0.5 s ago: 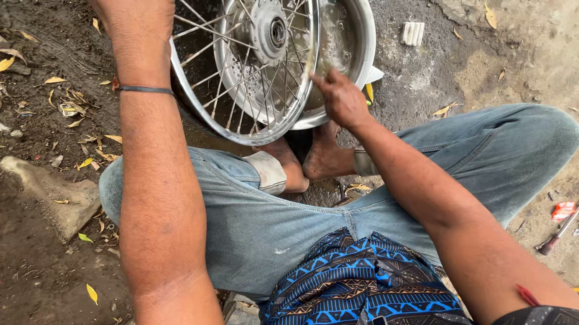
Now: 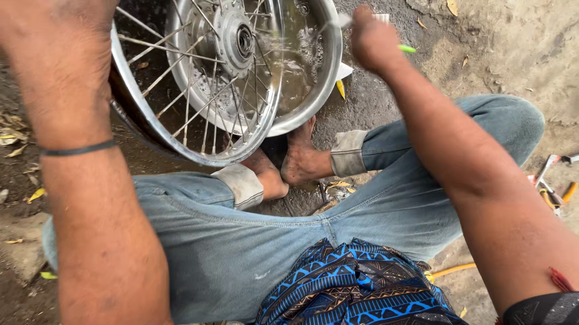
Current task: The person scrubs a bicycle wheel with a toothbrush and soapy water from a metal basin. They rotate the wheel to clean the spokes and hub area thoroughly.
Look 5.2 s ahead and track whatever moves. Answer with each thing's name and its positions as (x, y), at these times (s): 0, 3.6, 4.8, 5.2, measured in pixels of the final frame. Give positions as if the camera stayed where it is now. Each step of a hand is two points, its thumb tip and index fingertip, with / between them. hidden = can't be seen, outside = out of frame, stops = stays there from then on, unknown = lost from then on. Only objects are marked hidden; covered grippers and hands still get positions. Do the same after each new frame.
white and green toothbrush: (369, 32) (281, 70) (269, 84) (247, 64)
left hand: outside/(80, 1) outside unknown
right hand: (357, 30)/(357, 25) (276, 75)/(279, 74) (265, 87)/(274, 92) (253, 72)/(269, 75)

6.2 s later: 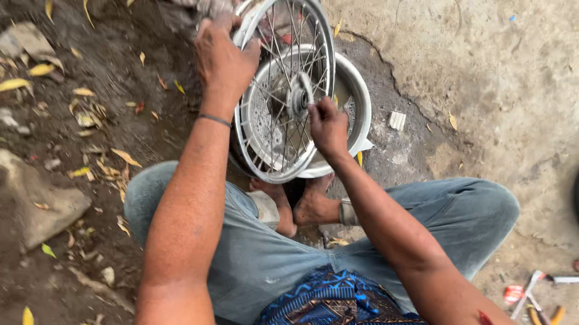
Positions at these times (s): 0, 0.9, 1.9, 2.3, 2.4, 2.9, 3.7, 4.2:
spoked metal wheel: (291, 92) (294, 98) (299, 88) (297, 89) (300, 87) (306, 87) stops
white and green toothbrush: (310, 97) (317, 120) (320, 118) (320, 110) (324, 96) (318, 119) (310, 126) (319, 115)
left hand: (252, 39)/(236, 23) (251, 47)/(239, 34) (242, 45)/(235, 31) (237, 45)/(233, 33) (239, 46)/(235, 32) (250, 42)/(245, 27) unknown
right hand: (314, 100)/(320, 107) (317, 117)/(323, 124) (319, 117)/(325, 119) (318, 116)/(323, 119) (319, 117)/(324, 120) (314, 131)/(316, 135) (308, 132)/(309, 137) (307, 129)/(309, 138)

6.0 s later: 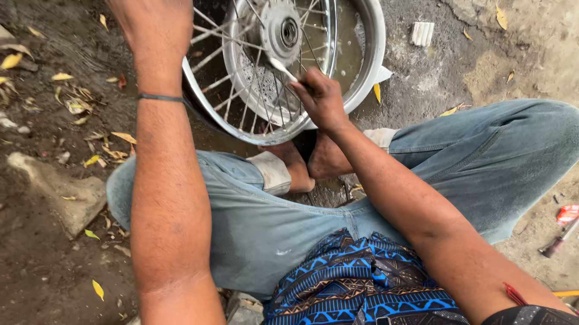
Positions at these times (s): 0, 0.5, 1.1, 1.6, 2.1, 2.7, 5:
spoked metal wheel: hidden hidden (272, 40) (270, 36) (270, 37) (271, 32) (283, 22)
white and green toothbrush: (290, 77) (294, 73) (297, 79) (285, 57) (291, 66) (350, 39) (449, 66)
right hand: (297, 86)/(310, 89) (292, 73)/(306, 79) (294, 71)/(310, 81) (287, 69)/(301, 73) (299, 75)/(304, 75) (352, 61)/(356, 48) (418, 23)/(429, 34)

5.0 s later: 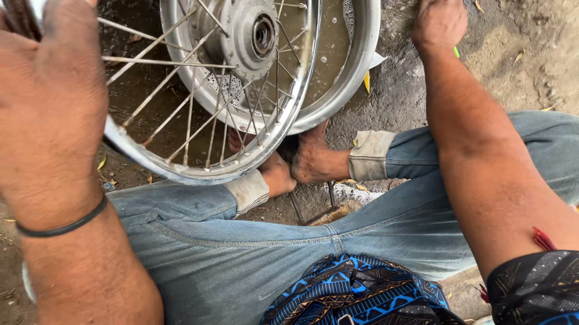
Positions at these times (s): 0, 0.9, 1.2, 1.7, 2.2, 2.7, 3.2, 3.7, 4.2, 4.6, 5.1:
spoked metal wheel: (231, 38) (229, 92) (235, 91) (231, 80) (228, 80) (226, 74) stops
white and green toothbrush: (455, 51) (266, 67) (260, 68) (272, 130) (240, 92) (271, 127) (253, 63) (284, 76) (271, 56) (279, 17) (284, 58)
left hand: (74, 45)/(74, 72) (29, 35)/(4, 44) (60, 38)/(16, 48) (44, 25)/outside (49, 36)/(19, 9) (42, 20)/outside (55, 31)/(26, 8) (53, 22)/outside (51, 29)/(16, 5) (51, 29)/(20, 12) (51, 25)/(20, 4)
right hand: outside/(436, 3) (273, 98)/(289, 102) (272, 109)/(288, 111) (262, 123)/(279, 126) (268, 130)/(282, 133) (268, 119)/(283, 126) (272, 90)/(285, 97) (278, 82)/(294, 89) (281, 67)/(295, 74) (281, 45)/(297, 52) (284, 66)/(294, 75)

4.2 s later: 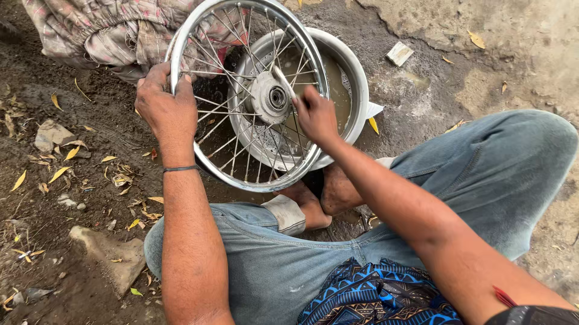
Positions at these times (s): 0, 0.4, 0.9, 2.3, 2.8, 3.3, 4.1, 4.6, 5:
white and green toothbrush: (289, 88) (290, 66) (298, 90) (292, 104) (307, 122) (302, 120) (291, 95) (291, 118) (295, 96)
right hand: (296, 94)/(306, 98) (294, 81)/(304, 84) (298, 95)/(306, 100) (294, 114)/(306, 121) (304, 114)/(310, 122) (302, 125)/(308, 132) (292, 120)/(299, 126) (292, 116)/(301, 123) (300, 102)/(310, 107)

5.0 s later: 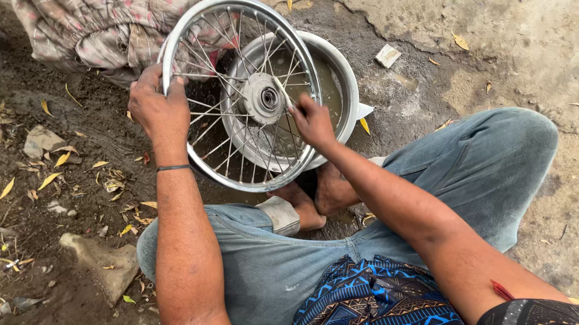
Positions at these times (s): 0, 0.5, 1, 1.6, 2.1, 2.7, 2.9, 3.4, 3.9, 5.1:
white and green toothbrush: (287, 98) (279, 84) (297, 104) (300, 102) (292, 124) (287, 125) (278, 133) (288, 125) (278, 121) (286, 114)
left hand: (176, 78)/(169, 73) (177, 79)/(168, 73) (186, 66)/(175, 62) (190, 64)/(178, 57) (178, 73)/(172, 71) (172, 73)/(166, 69) (176, 75)/(171, 72) (176, 72)/(170, 69) stops
right hand: (291, 105)/(302, 109) (286, 102)/(297, 103) (296, 103)/(306, 109) (300, 110)/(306, 115) (294, 140)/(299, 146) (291, 145)/(297, 148) (282, 143)/(290, 143) (289, 133)/(298, 134) (288, 122)/(298, 120) (288, 116)/(298, 115)

